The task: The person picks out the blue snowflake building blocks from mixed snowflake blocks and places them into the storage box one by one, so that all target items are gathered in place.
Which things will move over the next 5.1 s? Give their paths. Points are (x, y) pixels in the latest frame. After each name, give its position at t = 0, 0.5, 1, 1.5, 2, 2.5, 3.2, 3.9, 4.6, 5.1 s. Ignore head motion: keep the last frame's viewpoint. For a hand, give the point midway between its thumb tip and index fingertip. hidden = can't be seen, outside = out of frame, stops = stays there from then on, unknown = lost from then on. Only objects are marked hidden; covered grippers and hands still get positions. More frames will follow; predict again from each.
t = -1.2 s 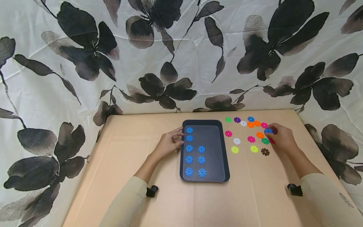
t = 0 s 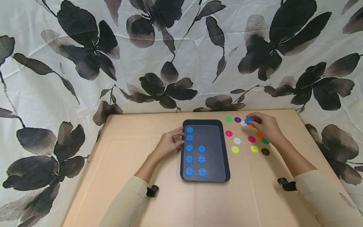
blue snowflake block: (248, 121) (227, 122) (212, 128) (204, 135) (201, 138) stops
right hand: (248, 121) (226, 122) (211, 127) (203, 133) (200, 137) (200, 137) (202, 134) (228, 122) (252, 116) (252, 118)

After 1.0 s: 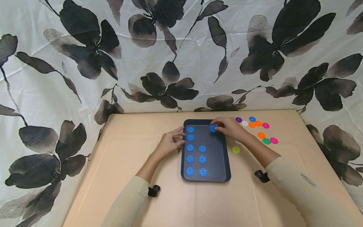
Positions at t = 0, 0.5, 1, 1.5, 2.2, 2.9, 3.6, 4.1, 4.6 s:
blue snowflake block: (213, 129) (205, 135) (202, 138) stops
right hand: (212, 127) (204, 133) (201, 137) (201, 138) (203, 134) (229, 122) (254, 117) (253, 119) (252, 120)

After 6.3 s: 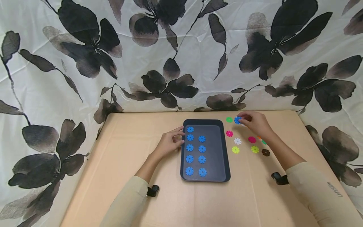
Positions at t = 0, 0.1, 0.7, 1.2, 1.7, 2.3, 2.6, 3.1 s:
blue snowflake block: (238, 120) (234, 120) (215, 126) (205, 127) stops
right hand: (239, 119) (235, 120) (215, 124) (205, 125) stops

